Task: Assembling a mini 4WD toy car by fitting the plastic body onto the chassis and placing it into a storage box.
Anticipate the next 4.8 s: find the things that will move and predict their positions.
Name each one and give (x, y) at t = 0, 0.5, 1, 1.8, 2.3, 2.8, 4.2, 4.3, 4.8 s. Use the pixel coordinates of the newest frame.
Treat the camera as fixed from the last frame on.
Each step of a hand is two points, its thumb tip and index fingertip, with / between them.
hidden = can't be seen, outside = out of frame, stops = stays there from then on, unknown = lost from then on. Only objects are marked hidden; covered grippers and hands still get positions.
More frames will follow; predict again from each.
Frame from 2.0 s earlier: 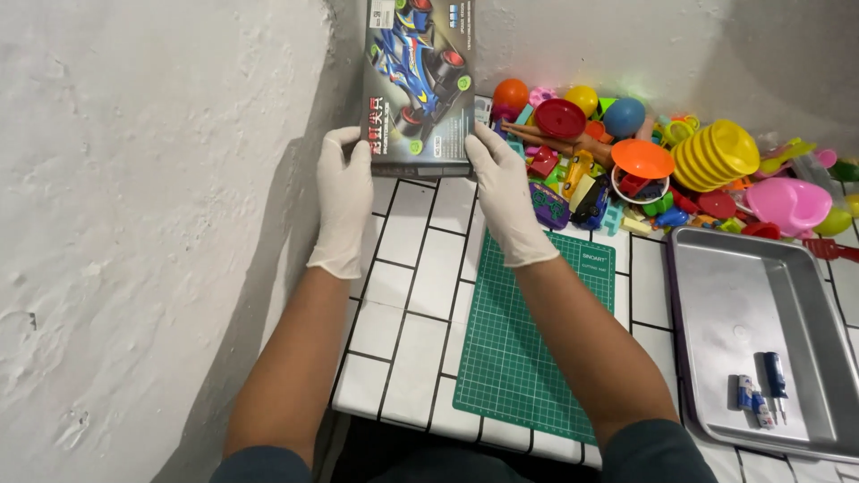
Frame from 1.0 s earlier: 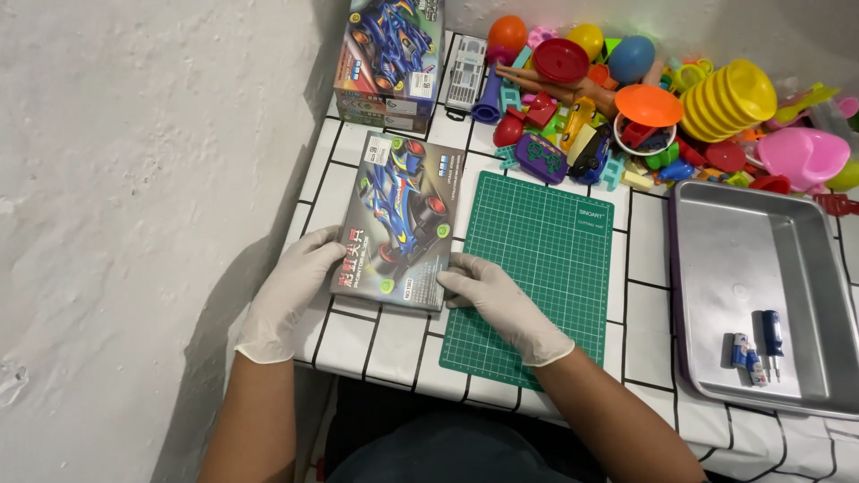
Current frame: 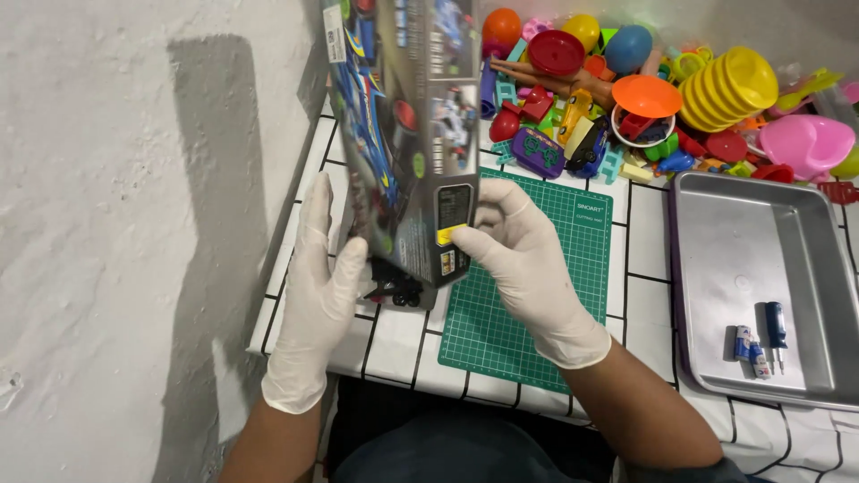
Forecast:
printed cardboard box lid: (400, 134) (285, 142) (279, 159) (384, 255) (392, 254) (398, 254) (346, 216) (346, 216) hidden
plain cardboard box base: (400, 293) (400, 293) (422, 273) (839, 246) (779, 248) (747, 212) (434, 226) (400, 238) (379, 254)
black toy car chassis: hidden hidden hidden (777, 277) (734, 290) (706, 293) (693, 281) stops
blue toy car body: hidden hidden hidden (829, 218) (754, 238) (702, 236) (714, 243) stops
bunch of small wheels and car parts: (400, 291) (400, 291) (400, 291) (840, 311) (769, 326) (725, 305) stops
left hand: (359, 242)/(327, 181) (321, 208)/(242, 169) (260, 220)/(184, 171) (329, 243)/(330, 211) (337, 243)/(337, 215) (344, 245)/(345, 217) (385, 347)/(364, 268) (350, 342)/(332, 282) (326, 334)/(312, 288)
right hand: (446, 234)/(452, 188) (460, 231)/(456, 227) (457, 246)/(462, 259) outside (840, 269)/(851, 256) (739, 258)/(774, 249) (494, 281)/(488, 243) (446, 325)/(457, 243) (423, 359)/(439, 268)

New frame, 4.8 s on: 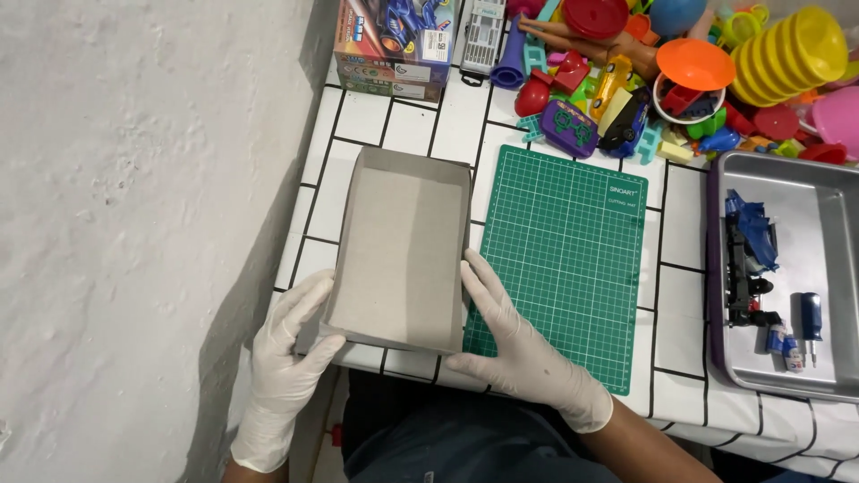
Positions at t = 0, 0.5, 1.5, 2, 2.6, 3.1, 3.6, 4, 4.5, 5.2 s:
plain cardboard box base: (401, 250) (410, 228) (388, 211) (373, 206) stops
black toy car chassis: (738, 275) (738, 275) (738, 275) (738, 275) (753, 276) (737, 287) (571, 254) (564, 257) stops
left hand: (342, 333)/(325, 284) (355, 310)/(334, 266) (330, 287)/(326, 257) (428, 286)/(419, 242) (439, 281)/(438, 245) (531, 304)/(541, 262) (559, 319)/(552, 241) (553, 311)/(550, 238) (549, 311)/(555, 243) (547, 313)/(555, 247)
right hand: (448, 359)/(465, 262) (449, 336)/(465, 251) (431, 311)/(443, 245) (698, 278)/(725, 255) (789, 281)/(778, 273) (762, 284)/(764, 274) (591, 252)/(584, 247) (591, 281)/(583, 255) (580, 278)/(580, 260) (580, 279)/(579, 261)

